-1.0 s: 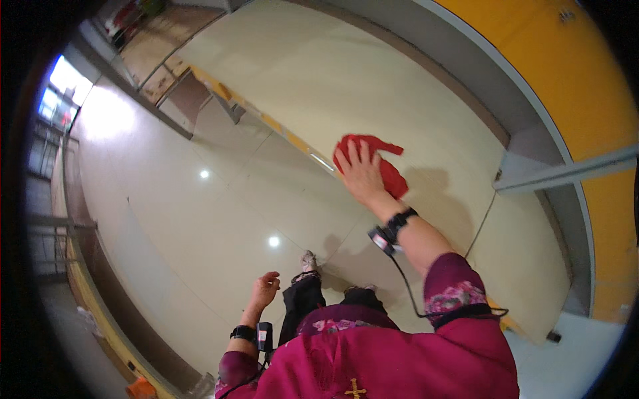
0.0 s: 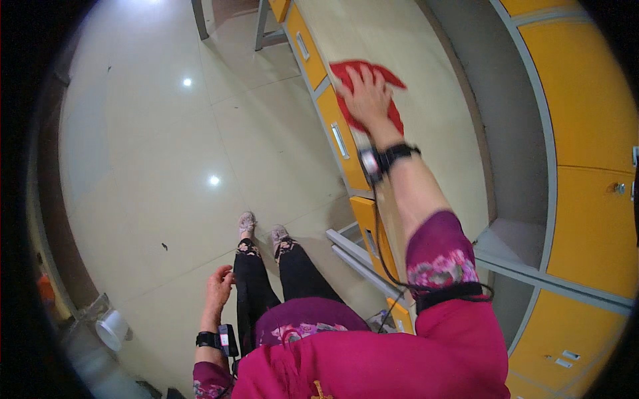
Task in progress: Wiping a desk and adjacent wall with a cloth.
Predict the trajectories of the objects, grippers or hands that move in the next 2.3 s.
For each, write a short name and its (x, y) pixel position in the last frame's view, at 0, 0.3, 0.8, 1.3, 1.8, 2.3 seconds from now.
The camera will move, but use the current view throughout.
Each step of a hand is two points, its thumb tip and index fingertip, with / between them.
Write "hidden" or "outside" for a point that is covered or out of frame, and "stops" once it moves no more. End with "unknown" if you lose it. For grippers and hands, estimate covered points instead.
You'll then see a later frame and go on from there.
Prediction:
red cloth: (367, 96) (427, 145) (453, 224) (330, 31) (350, 93) (328, 46)
left hand: (230, 276)/(231, 269) (212, 276)/(213, 268) (190, 264)/(192, 260) (205, 223)/(206, 219) (192, 219)/(194, 214) (183, 233)/(186, 228)
right hand: (341, 89)/(352, 70) (416, 137)/(427, 128) (448, 206)/(454, 214) (308, 31)/(307, 23) (349, 119)/(338, 105) (331, 71)/(321, 60)

